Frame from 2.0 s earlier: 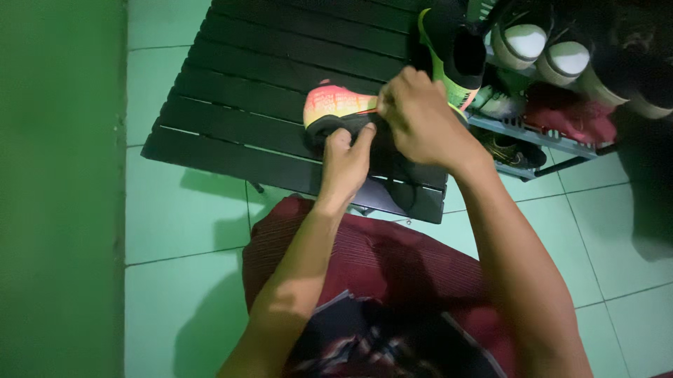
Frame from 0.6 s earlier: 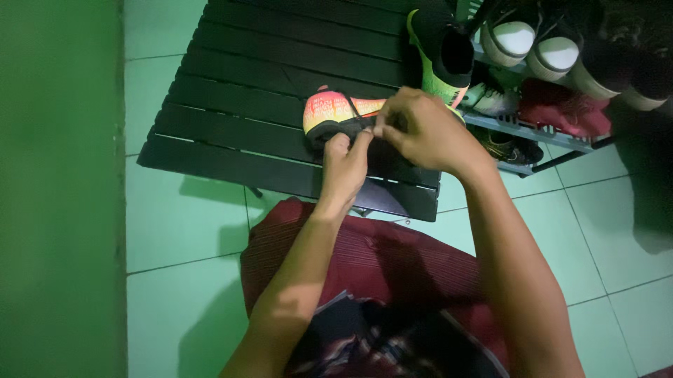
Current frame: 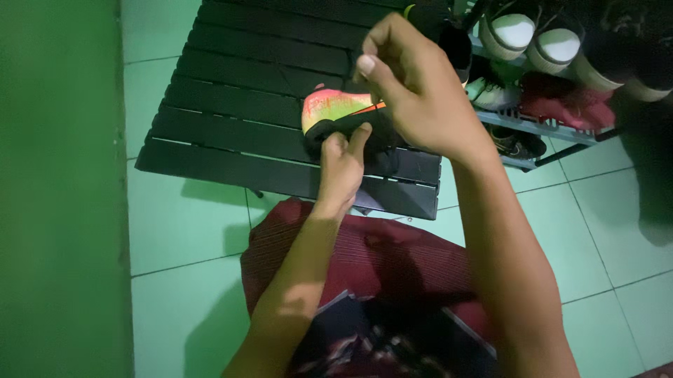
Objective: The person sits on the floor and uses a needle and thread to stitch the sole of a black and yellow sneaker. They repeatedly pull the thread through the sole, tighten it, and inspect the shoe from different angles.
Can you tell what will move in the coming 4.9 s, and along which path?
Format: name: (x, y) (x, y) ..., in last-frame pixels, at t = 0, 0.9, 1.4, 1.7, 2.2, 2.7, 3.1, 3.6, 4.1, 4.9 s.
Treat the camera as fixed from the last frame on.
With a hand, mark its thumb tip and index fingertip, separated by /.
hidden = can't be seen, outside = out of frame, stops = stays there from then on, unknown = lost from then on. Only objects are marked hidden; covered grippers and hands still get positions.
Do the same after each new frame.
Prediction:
black and yellow sneaker: (373, 120) (397, 97) (454, 76) (454, 77) (457, 79) (454, 78) (454, 91) (424, 99) stops
black shoelace: (370, 100) (306, 158) (330, 142) (334, 146) (335, 141) (341, 144) (387, 131) (349, 136) (348, 133) (345, 131)
left hand: (367, 125)/(359, 152) (357, 124)/(365, 122) (379, 128)/(401, 120) (377, 131)/(408, 123) (370, 137)/(412, 140) (397, 170)/(425, 165) (406, 88)/(402, 73) (387, 106)/(408, 110) stops
right hand: (362, 59)/(373, 61) (458, 97)/(454, 88) (398, 181)/(415, 129) (391, 183)/(405, 138) (402, 168)/(406, 148) (415, 152)/(418, 146) (432, 156)/(423, 152) (415, 158)/(404, 162) stops

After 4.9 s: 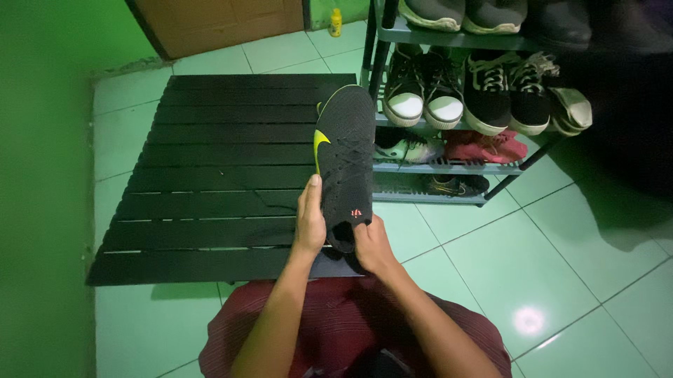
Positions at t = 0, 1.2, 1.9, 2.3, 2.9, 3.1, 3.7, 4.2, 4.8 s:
black and yellow sneaker: (345, 166) (357, 163) (360, 161) (357, 160) (350, 162) (353, 162) (357, 161) (364, 159) (362, 159)
black shoelace: (286, 206) (308, 184) (261, 176) (234, 173) (138, 153) (133, 154) (299, 180) (317, 180) (327, 176)
left hand: (312, 178)/(337, 176) (316, 178)/(320, 182) (241, 167)/(244, 183) (157, 172)/(176, 182) (23, 160)/(50, 161) (15, 157)/(47, 160) (280, 165)/(289, 168) (319, 190)/(321, 170) (348, 209)/(325, 159)
right hand: (357, 216)/(350, 217) (359, 209)/(356, 211) (364, 207)/(355, 211) (363, 208)/(355, 212) (361, 210)/(355, 210) (358, 207)/(353, 209) (356, 209)/(353, 205) (364, 208)/(359, 204) (365, 212)/(357, 199)

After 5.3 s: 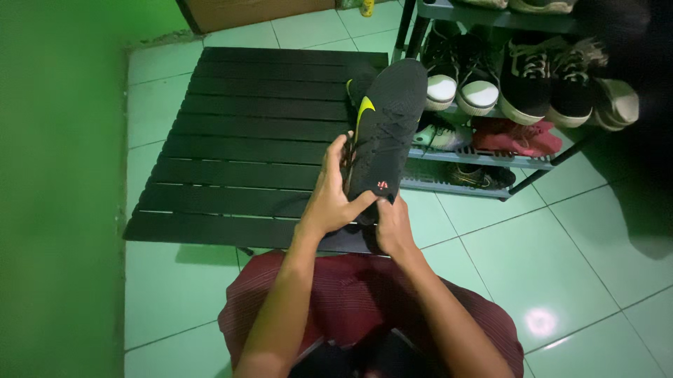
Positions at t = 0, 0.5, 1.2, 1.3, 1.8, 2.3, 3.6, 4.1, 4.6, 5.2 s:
black and yellow sneaker: (385, 139) (406, 121) (360, 148) (353, 140) (330, 129) (309, 123) (314, 136) (247, 131) (229, 127) (252, 116)
black shoelace: (348, 153) (338, 159) (351, 187) (354, 185) (343, 163) (340, 149) (369, 153) (359, 142) (383, 138) (428, 169)
left hand: (374, 191)/(344, 135) (316, 154)/(311, 153) (325, 148)/(348, 158) (319, 145)/(340, 155) (323, 148)/(330, 157) (308, 141)/(287, 122) (272, 119)/(324, 106) (208, 121)/(249, 96) (191, 123)/(233, 97) (216, 128)/(245, 95)
right hand: (384, 197)/(377, 183) (418, 171)/(410, 170) (436, 159)/(413, 163) (460, 141)/(436, 151) (343, 164)/(354, 158) (354, 145)/(355, 145) (390, 153)/(384, 163) (441, 158)/(436, 163) (509, 156)/(502, 160) (511, 163)/(511, 164)

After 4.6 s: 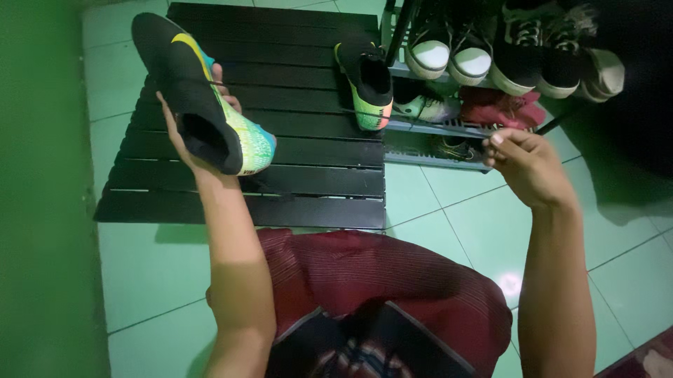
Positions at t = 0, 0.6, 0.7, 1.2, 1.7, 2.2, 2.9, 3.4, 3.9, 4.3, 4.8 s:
black and yellow sneaker: (200, 100) (226, 88) (240, 85) (294, 105) (293, 104) (288, 99) (330, 107) (360, 117) (342, 103) (365, 113) (369, 116)
black shoelace: (368, 116) (413, 150) (429, 154) (418, 194) (408, 204) (399, 188) (403, 104) (403, 119) (457, 218) (390, 138) (388, 147)
left hand: (156, 94)/(203, 66) (184, 100)/(216, 64) (204, 103)/(232, 69) (255, 119)/(289, 87) (251, 120)/(283, 82) (253, 125)/(278, 91) (265, 145)/(294, 99) (305, 129)/(328, 125) (300, 131)/(313, 111) (318, 147)/(318, 114) (362, 150)/(350, 106)
right hand: (495, 137)/(487, 141) (497, 144)/(497, 145) (503, 143)/(504, 146) (501, 145)/(496, 157) (461, 161)/(455, 157) (422, 152)/(415, 131) (411, 98)/(406, 92) (415, 83)/(412, 78) (493, 101)/(489, 100) (400, 110)/(396, 111) (389, 114)/(385, 114)

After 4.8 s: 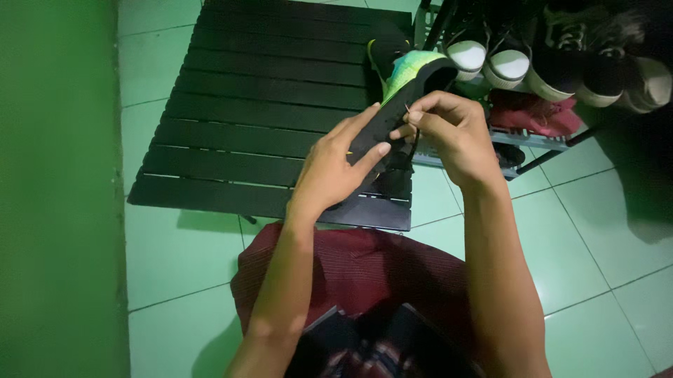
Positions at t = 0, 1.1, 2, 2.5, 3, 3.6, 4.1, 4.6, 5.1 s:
black and yellow sneaker: (394, 116) (388, 84) (406, 89) (414, 99) stops
black shoelace: (411, 147) (395, 135) (396, 147) (395, 154) (393, 156) (390, 160) stops
left hand: (385, 149)/(376, 104) (384, 137)/(375, 92) (389, 136)/(384, 104) (389, 140)/(390, 112) stops
right hand: (415, 114)/(411, 114) (400, 126)/(407, 126) (400, 126)/(403, 123) (398, 132)/(401, 131) stops

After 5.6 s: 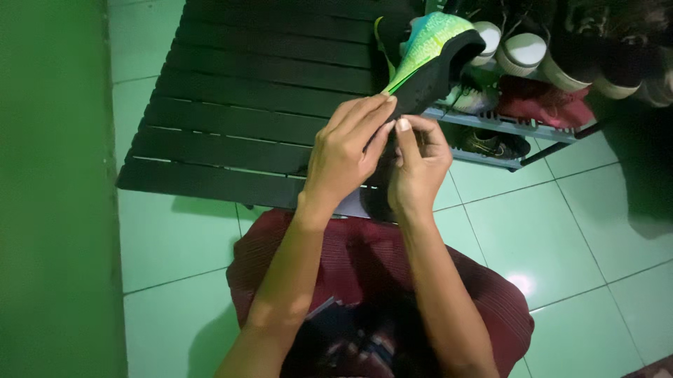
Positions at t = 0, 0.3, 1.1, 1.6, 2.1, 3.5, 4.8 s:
black and yellow sneaker: (419, 82) (413, 84) (417, 94) (424, 98) (481, 124) outside (509, 136)
black shoelace: (391, 149) (390, 149) (393, 154) (400, 157) (444, 172) (626, 290) (450, 179)
left hand: (386, 127)/(392, 100) (383, 129)/(387, 104) (390, 135)/(396, 110) (397, 136)/(402, 112) (448, 155)/(455, 132) (658, 285)/outside (472, 159)/(491, 139)
right hand: (403, 123)/(402, 123) (400, 123)/(401, 119) (403, 121)/(407, 124) (410, 125)/(416, 127) (457, 143)/(469, 147) (656, 275)/(672, 292) (486, 160)/(507, 144)

